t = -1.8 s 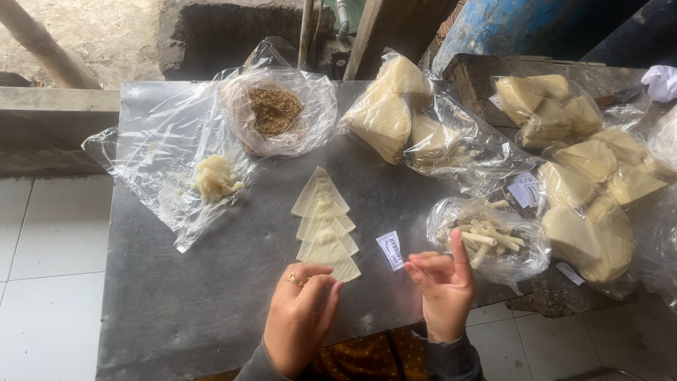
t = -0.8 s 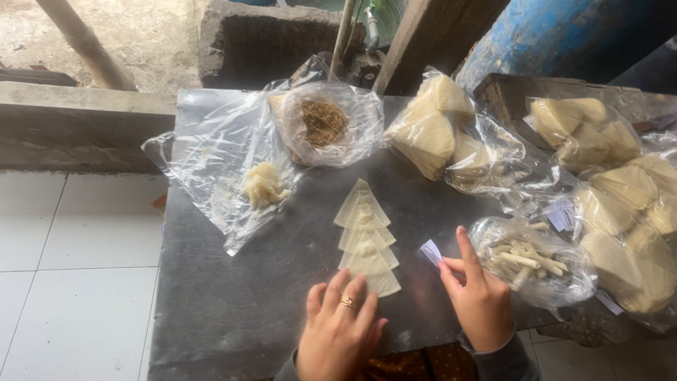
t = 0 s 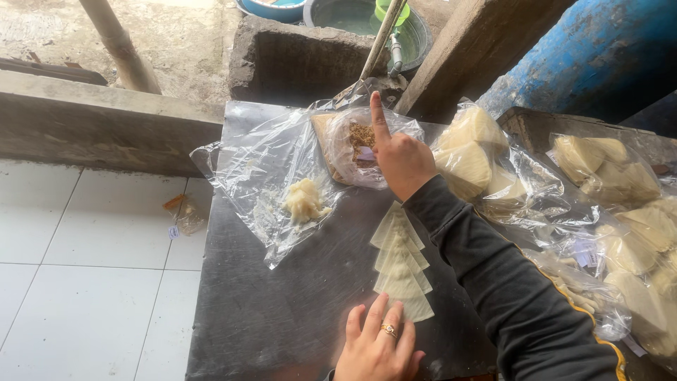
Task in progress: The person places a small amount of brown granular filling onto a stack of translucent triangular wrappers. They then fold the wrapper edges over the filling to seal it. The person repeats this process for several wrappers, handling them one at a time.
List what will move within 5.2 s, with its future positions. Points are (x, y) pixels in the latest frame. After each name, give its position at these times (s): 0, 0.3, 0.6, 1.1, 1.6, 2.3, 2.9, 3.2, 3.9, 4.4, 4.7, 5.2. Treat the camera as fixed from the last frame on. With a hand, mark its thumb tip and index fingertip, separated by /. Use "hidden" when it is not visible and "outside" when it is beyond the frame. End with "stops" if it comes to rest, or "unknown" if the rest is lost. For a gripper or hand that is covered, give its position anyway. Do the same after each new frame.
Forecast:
small white printed paper label: (366, 153) (377, 149) (386, 154) (386, 156) (416, 250) (428, 292) (429, 288) (432, 286) (455, 285) (467, 283) (461, 287) (451, 285)
small portion of brown granular filling: hidden hidden hidden (373, 153) (403, 252) (413, 296) (410, 299) (410, 298) (414, 297) (416, 293) (413, 296) (410, 293)
left hand: (418, 353)/(406, 322) (421, 352)/(407, 321) (417, 353)/(406, 321) (417, 352)/(406, 321) (414, 339)/(404, 313) (403, 316)/(396, 298) (403, 314)/(394, 297) (403, 314)/(393, 296) (416, 318)/(408, 288) (414, 300)/(413, 294) (411, 295)/(407, 285) (412, 304)/(408, 283)
right hand: (371, 152)/(380, 97) (385, 149)/(418, 92) (392, 157)/(420, 99) (396, 157)/(440, 99) (428, 251)/(473, 191) (445, 299)/(433, 275) (437, 313)/(416, 302) (442, 313)/(420, 304) (461, 289)/(524, 255) (467, 288)/(537, 258) (458, 294)/(516, 259) (454, 293)/(500, 259)

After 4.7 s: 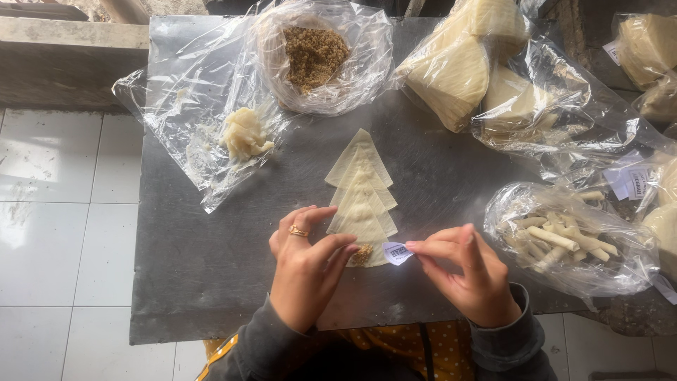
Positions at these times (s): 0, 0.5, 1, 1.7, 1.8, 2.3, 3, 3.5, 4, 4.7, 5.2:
small white printed paper label: (397, 252) (388, 249) (393, 249) (385, 243) (383, 242) (386, 244) (378, 150) (315, 83) (357, 163) (376, 249) (405, 225)
left hand: (357, 253)/(352, 241) (360, 263)/(354, 239) (363, 259)/(353, 234) (357, 260)/(353, 245) (357, 258)/(355, 247) (363, 262)/(362, 248) (316, 251)/(312, 240) (313, 257)/(311, 248) (318, 257)/(312, 245) (343, 268)/(337, 243) (340, 267)/(336, 245)
right hand: (415, 254)/(468, 222) (412, 253)/(446, 221) (413, 254)/(454, 222) (408, 250)/(413, 229) (406, 253)/(401, 231) (410, 250)/(413, 237) (400, 158)/(438, 94) (329, 70)/(304, 8) (383, 163)/(417, 89) (386, 280)/(355, 285) (429, 233)/(452, 229)

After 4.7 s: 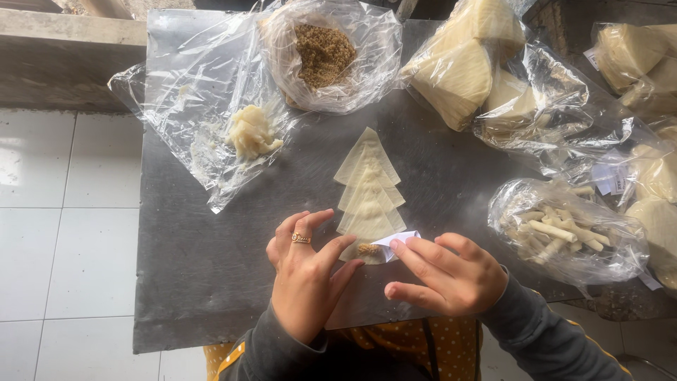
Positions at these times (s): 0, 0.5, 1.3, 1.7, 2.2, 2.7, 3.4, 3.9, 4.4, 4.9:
small white printed paper label: (396, 243) (420, 219) (423, 206) stops
left hand: (358, 264)/(352, 239) (355, 263)/(351, 241) (369, 262)/(375, 238) (359, 257)/(366, 238) (352, 257)/(335, 250) (352, 261)/(347, 256) (366, 258)/(369, 247) (368, 261)/(370, 244) (361, 270)/(369, 251) (356, 265)/(363, 254)
right hand: (404, 274)/(380, 279) (441, 225)/(474, 221) (383, 258)/(394, 200) (391, 254)/(409, 202) (395, 260)/(412, 218) (396, 261)/(427, 214) (386, 257)/(435, 207) (384, 260)/(407, 219) (386, 265)/(391, 224) (382, 271)/(386, 224)

